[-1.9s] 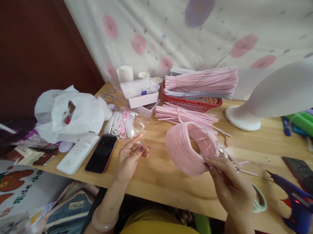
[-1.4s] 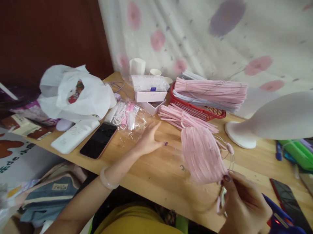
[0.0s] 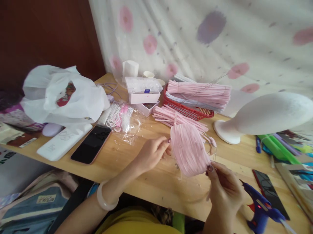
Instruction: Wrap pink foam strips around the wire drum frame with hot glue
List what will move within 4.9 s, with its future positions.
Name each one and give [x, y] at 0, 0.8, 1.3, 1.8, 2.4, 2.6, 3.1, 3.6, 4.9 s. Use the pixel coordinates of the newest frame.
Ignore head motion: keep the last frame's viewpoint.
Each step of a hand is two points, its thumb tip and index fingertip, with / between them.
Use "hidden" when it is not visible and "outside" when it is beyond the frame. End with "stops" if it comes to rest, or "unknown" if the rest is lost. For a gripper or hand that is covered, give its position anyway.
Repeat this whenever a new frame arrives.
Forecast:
pink-wrapped wire drum frame: [190, 150] [187, 150] [191, 150] [206, 147] [205, 145] [207, 143] [203, 157] [204, 157] [204, 150]
single pink fuzzy strip: [202, 198] [204, 198] [204, 197] [207, 193] [208, 187] [212, 184] [218, 200] [214, 204] [216, 202]
left hand: [171, 139]/[166, 151] [132, 125]/[131, 115] [177, 158]/[174, 167] [167, 157]/[168, 145] [125, 117]/[128, 128] [120, 120]/[115, 106] [178, 128]/[178, 125] [163, 129]/[169, 129] [127, 123]/[132, 122]
right hand: [208, 166]/[211, 165] [206, 168]/[207, 164] [210, 166]/[212, 164] [226, 161]/[229, 161] [225, 159]/[230, 158] [228, 159]/[233, 158] [233, 172]/[236, 168] [235, 170]/[238, 166] [228, 164]/[229, 161]

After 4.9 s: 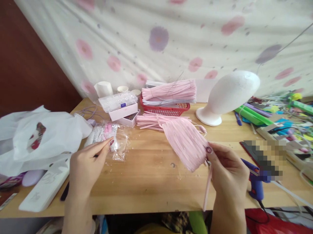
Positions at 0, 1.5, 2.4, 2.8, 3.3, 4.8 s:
pink-wrapped wire drum frame: [186, 143] [196, 135] [201, 138] [193, 137] [160, 154] [161, 154]
single pink fuzzy strip: [207, 187] [208, 176] [208, 183] [206, 181] hidden hidden
left hand: [107, 143]/[113, 140] [147, 141]/[146, 143] [122, 132]/[119, 141] [125, 138]/[122, 127] [134, 166]/[136, 162] [155, 207]/[155, 216]
right hand: [206, 148]/[208, 145] [219, 141]/[223, 138] [227, 147]/[232, 143] [217, 144]/[220, 141] [169, 164]/[160, 165] unknown

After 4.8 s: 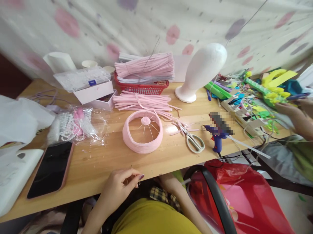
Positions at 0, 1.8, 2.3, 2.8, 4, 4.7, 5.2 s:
blue hot glue gun: [218, 136] hidden [169, 122] [176, 118] [178, 135] [142, 151] [137, 152]
single pink fuzzy strip: hidden [131, 180] [133, 179] [131, 176] [130, 179] [113, 193] [115, 197]
left hand: [140, 175]/[142, 183] [131, 142]/[129, 149] [133, 134]/[131, 141] [130, 137]/[127, 143] [123, 142]/[126, 142] [94, 151]/[98, 165] [104, 150]/[111, 149]

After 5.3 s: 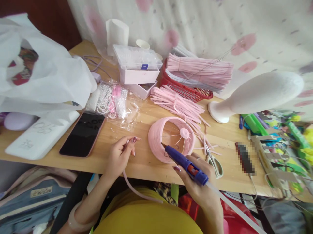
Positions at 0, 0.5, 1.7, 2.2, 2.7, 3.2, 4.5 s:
blue hot glue gun: [186, 165] [187, 168] [189, 175] [184, 166] [187, 172] [190, 177] [193, 183]
right hand: [174, 162]/[185, 174] [174, 165]/[183, 175] [175, 173]/[185, 182] [172, 164]/[182, 175] [174, 168]/[185, 180] [176, 174]/[189, 187] [180, 180]/[190, 189]

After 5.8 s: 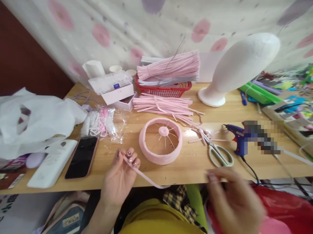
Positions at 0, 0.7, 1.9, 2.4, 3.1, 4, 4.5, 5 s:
single pink fuzzy strip: [144, 176] [138, 183] [158, 191] [181, 190] [186, 201] [176, 159] [161, 163] [147, 171]
left hand: [126, 153]/[122, 155] [123, 179]/[129, 180] [126, 199]/[127, 194] [122, 206]/[125, 191] [151, 201]/[146, 200] [109, 153]/[113, 160] [122, 159]/[120, 165] [135, 159]/[141, 170]
right hand: [203, 179]/[206, 173] [152, 182]/[146, 187] [166, 200]/[164, 204] [155, 202]/[161, 183] [169, 195]/[164, 203] [182, 166]/[180, 167] [168, 168]/[164, 168] [153, 172]/[149, 173]

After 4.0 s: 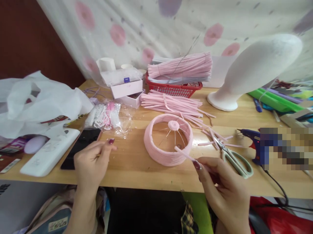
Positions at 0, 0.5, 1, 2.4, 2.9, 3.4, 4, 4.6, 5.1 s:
single pink fuzzy strip: [188, 157] [170, 160] [154, 167] [170, 159] [174, 160] [172, 158] stops
left hand: [113, 143]/[115, 153] [126, 152]/[123, 158] [142, 150]/[146, 166] [147, 154]/[148, 139] [150, 157]/[147, 139] [153, 161]/[152, 144] [154, 160]/[152, 147] [148, 157]/[153, 145] [150, 159]/[155, 147]
right hand: [195, 166]/[193, 167] [178, 168]/[175, 164] [160, 169]/[157, 168] [172, 159]/[172, 163] [172, 158]/[175, 166] [170, 158]/[176, 166] [171, 157]/[176, 163] [174, 159]/[173, 158] [173, 159]/[171, 158]

